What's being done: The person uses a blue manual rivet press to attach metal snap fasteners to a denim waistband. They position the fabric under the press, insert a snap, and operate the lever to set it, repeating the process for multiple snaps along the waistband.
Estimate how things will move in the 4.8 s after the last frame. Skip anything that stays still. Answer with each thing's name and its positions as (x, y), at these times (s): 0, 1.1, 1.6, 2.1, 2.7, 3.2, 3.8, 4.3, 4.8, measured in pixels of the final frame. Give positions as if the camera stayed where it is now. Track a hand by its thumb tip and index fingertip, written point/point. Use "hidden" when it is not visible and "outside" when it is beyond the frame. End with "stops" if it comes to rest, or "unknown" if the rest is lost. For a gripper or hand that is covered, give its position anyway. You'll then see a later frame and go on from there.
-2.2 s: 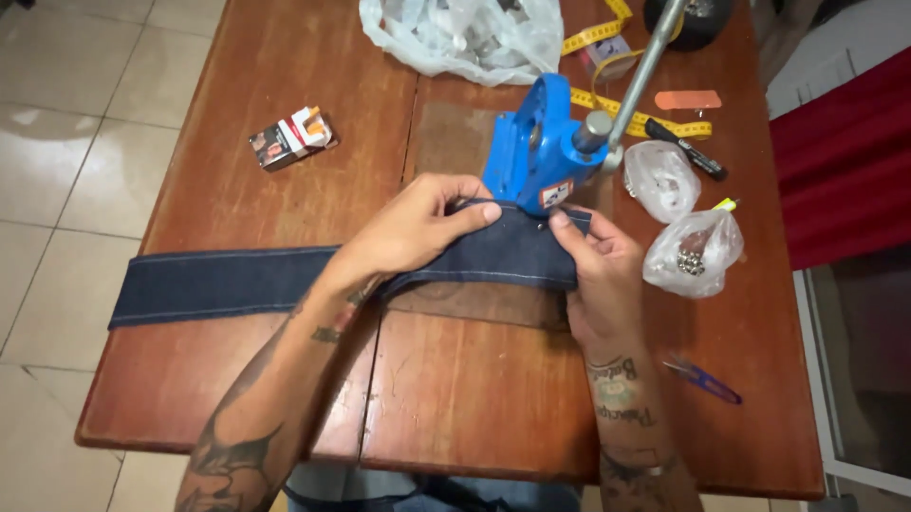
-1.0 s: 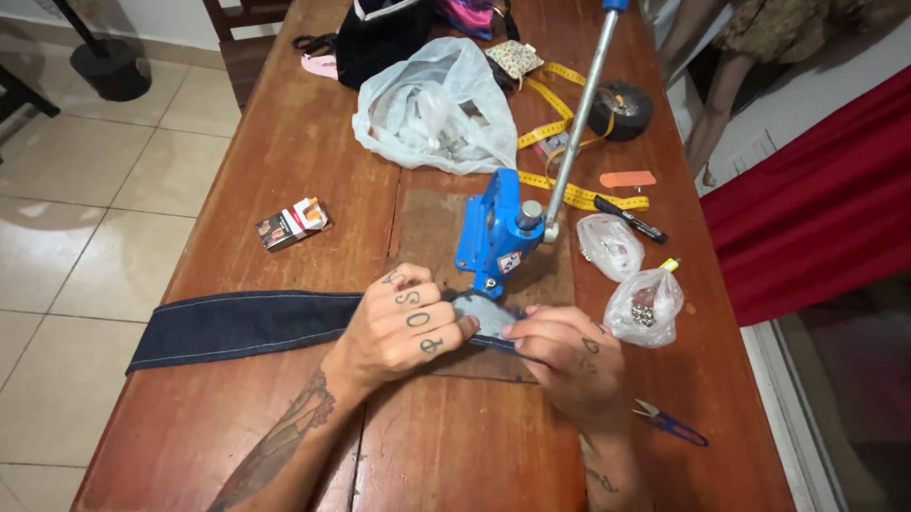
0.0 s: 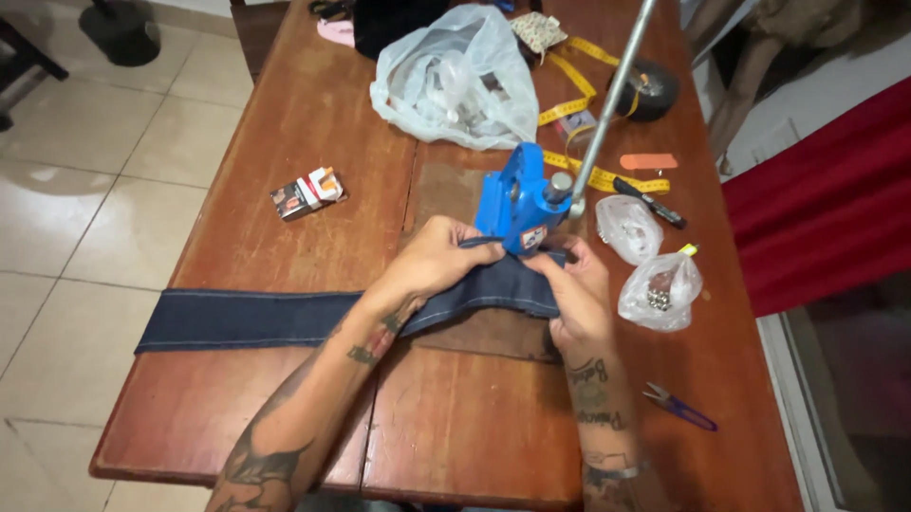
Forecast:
dark denim waistband: (322, 317) (313, 310) (320, 321) (333, 327) (341, 336) (359, 333) (360, 332) (320, 330) (317, 334)
left hand: (500, 245)/(486, 258) (492, 247)/(486, 254) (497, 245)/(485, 257) (486, 319)/(481, 315) (491, 369)/(490, 364) (494, 359)/(499, 361) (499, 353)/(502, 358) (489, 358)/(493, 360) (486, 353)/(490, 361)
right hand: (523, 250)/(545, 237) (519, 247)/(543, 236) (518, 244)/(540, 229) (506, 320)/(519, 300) (618, 275)/(622, 266) (608, 283)/(602, 275) (607, 263)/(603, 260) (511, 259)/(538, 230) (507, 260)/(533, 233)

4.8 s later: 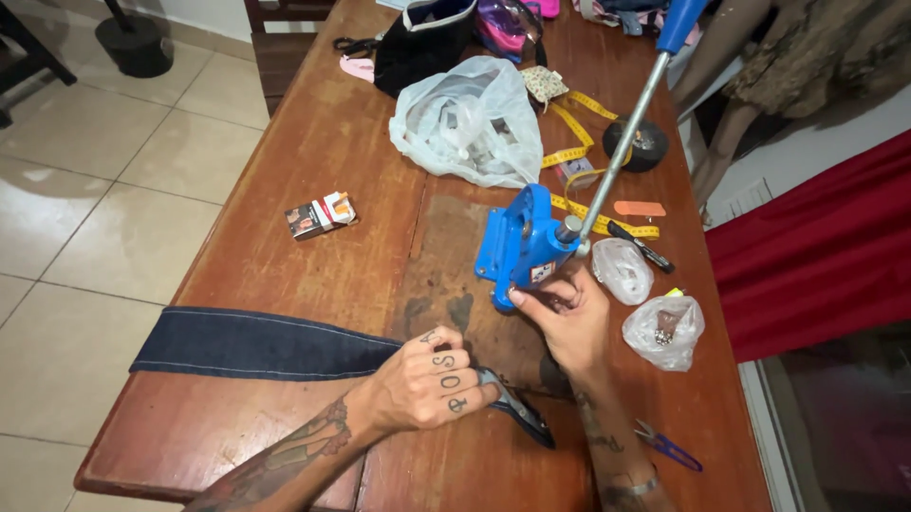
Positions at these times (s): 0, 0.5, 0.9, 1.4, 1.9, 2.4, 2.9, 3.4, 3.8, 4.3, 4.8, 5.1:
dark denim waistband: (330, 351) (330, 350) (335, 349) (337, 346) (337, 345) (335, 347) (330, 350) (325, 363) (314, 356) (318, 347) (320, 346) (316, 319)
small metal snap post: (511, 290) (508, 291) (511, 292) (536, 299) (511, 288) (510, 288) (512, 289) (512, 289) hidden hidden hidden hidden
left hand: (493, 380)/(496, 388) (488, 371)/(491, 379) (486, 365)/(494, 375) (488, 362)/(493, 371) (488, 365)/(496, 372) (485, 359)/(495, 370) (495, 357)/(478, 356) (495, 333)/(481, 348) (501, 289)/(486, 308) (503, 278)/(489, 295) (498, 279)/(484, 295) (478, 282)/(463, 268)
right hand: (511, 292)/(536, 268) (516, 300)/(535, 275) (517, 293)/(525, 293) (540, 308)/(545, 300) (512, 289)/(521, 282) (507, 293)/(516, 288) (548, 370)/(535, 324) (517, 328)/(511, 334) (525, 295)/(516, 303) (527, 283)/(522, 292) (521, 287)/(523, 296) (520, 284)/(522, 288)

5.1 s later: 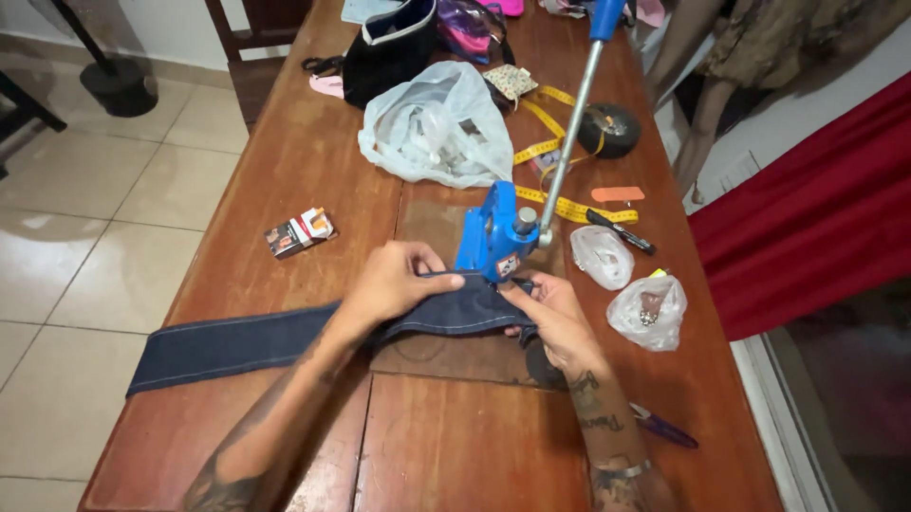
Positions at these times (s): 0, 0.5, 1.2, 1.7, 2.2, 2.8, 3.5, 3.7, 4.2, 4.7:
dark denim waistband: (299, 334) (331, 318) (341, 320) (337, 320) (328, 321) (322, 322) stops
left hand: (455, 283)/(440, 271) (489, 298)/(488, 279) (489, 306)/(489, 283) (489, 303)/(485, 280) (489, 301)/(488, 279) (487, 300)/(490, 277) (487, 300)/(491, 275) (486, 299)/(491, 275) (485, 294)/(489, 285) (486, 295)/(491, 284)
right hand: (496, 281)/(501, 285) (498, 277)/(498, 278) (659, 314)/(651, 309) (590, 310)/(586, 311) (553, 300)/(554, 292) (499, 279)/(508, 280) (492, 280)/(504, 282) (495, 284)/(502, 284) (487, 288)/(499, 286) (494, 283)/(500, 281)

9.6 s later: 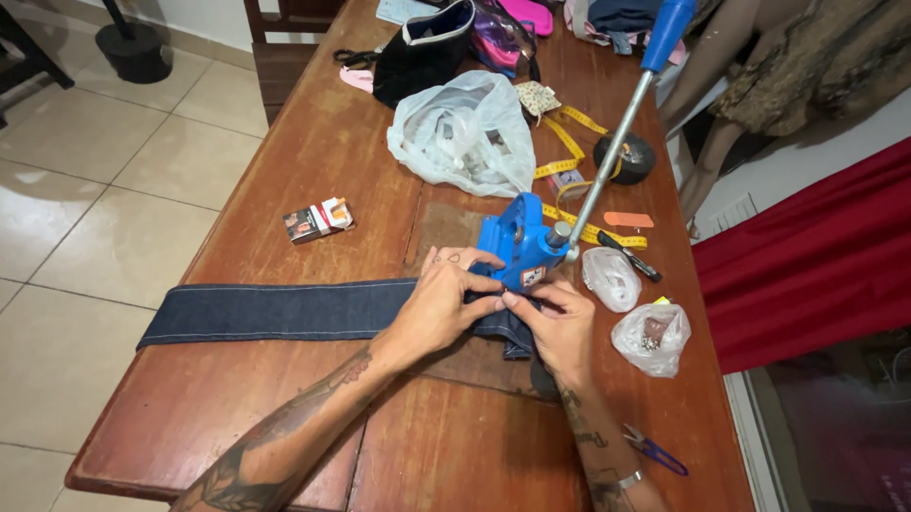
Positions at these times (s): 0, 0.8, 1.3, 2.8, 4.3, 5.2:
dark denim waistband: (336, 310) (337, 312) (338, 309) (335, 310) (374, 323) (357, 305)
left hand: (503, 307)/(512, 287) (501, 311)/(509, 290) (502, 309)/(511, 289) (502, 306)/(509, 286) (471, 295)/(493, 269) (512, 316)/(505, 290)

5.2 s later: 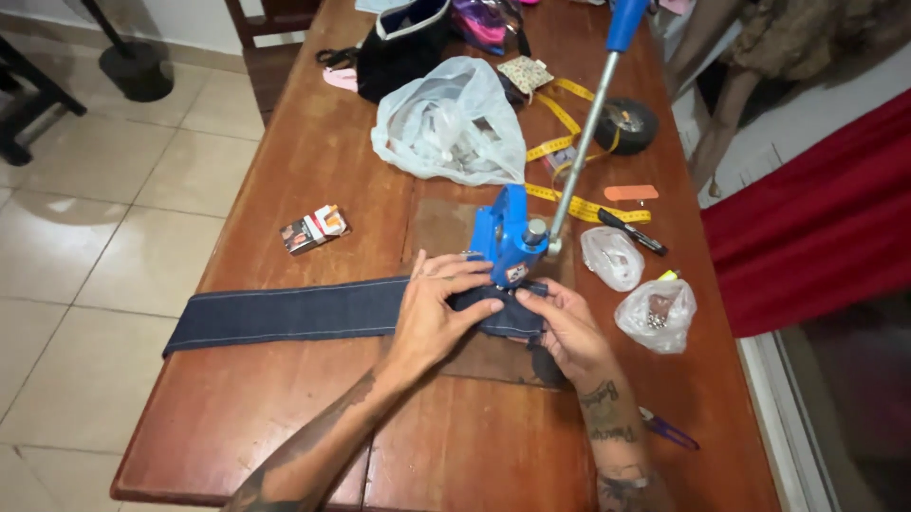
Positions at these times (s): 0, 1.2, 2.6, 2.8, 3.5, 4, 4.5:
right hand: (515, 293)/(515, 292) (492, 290)/(504, 288) stops

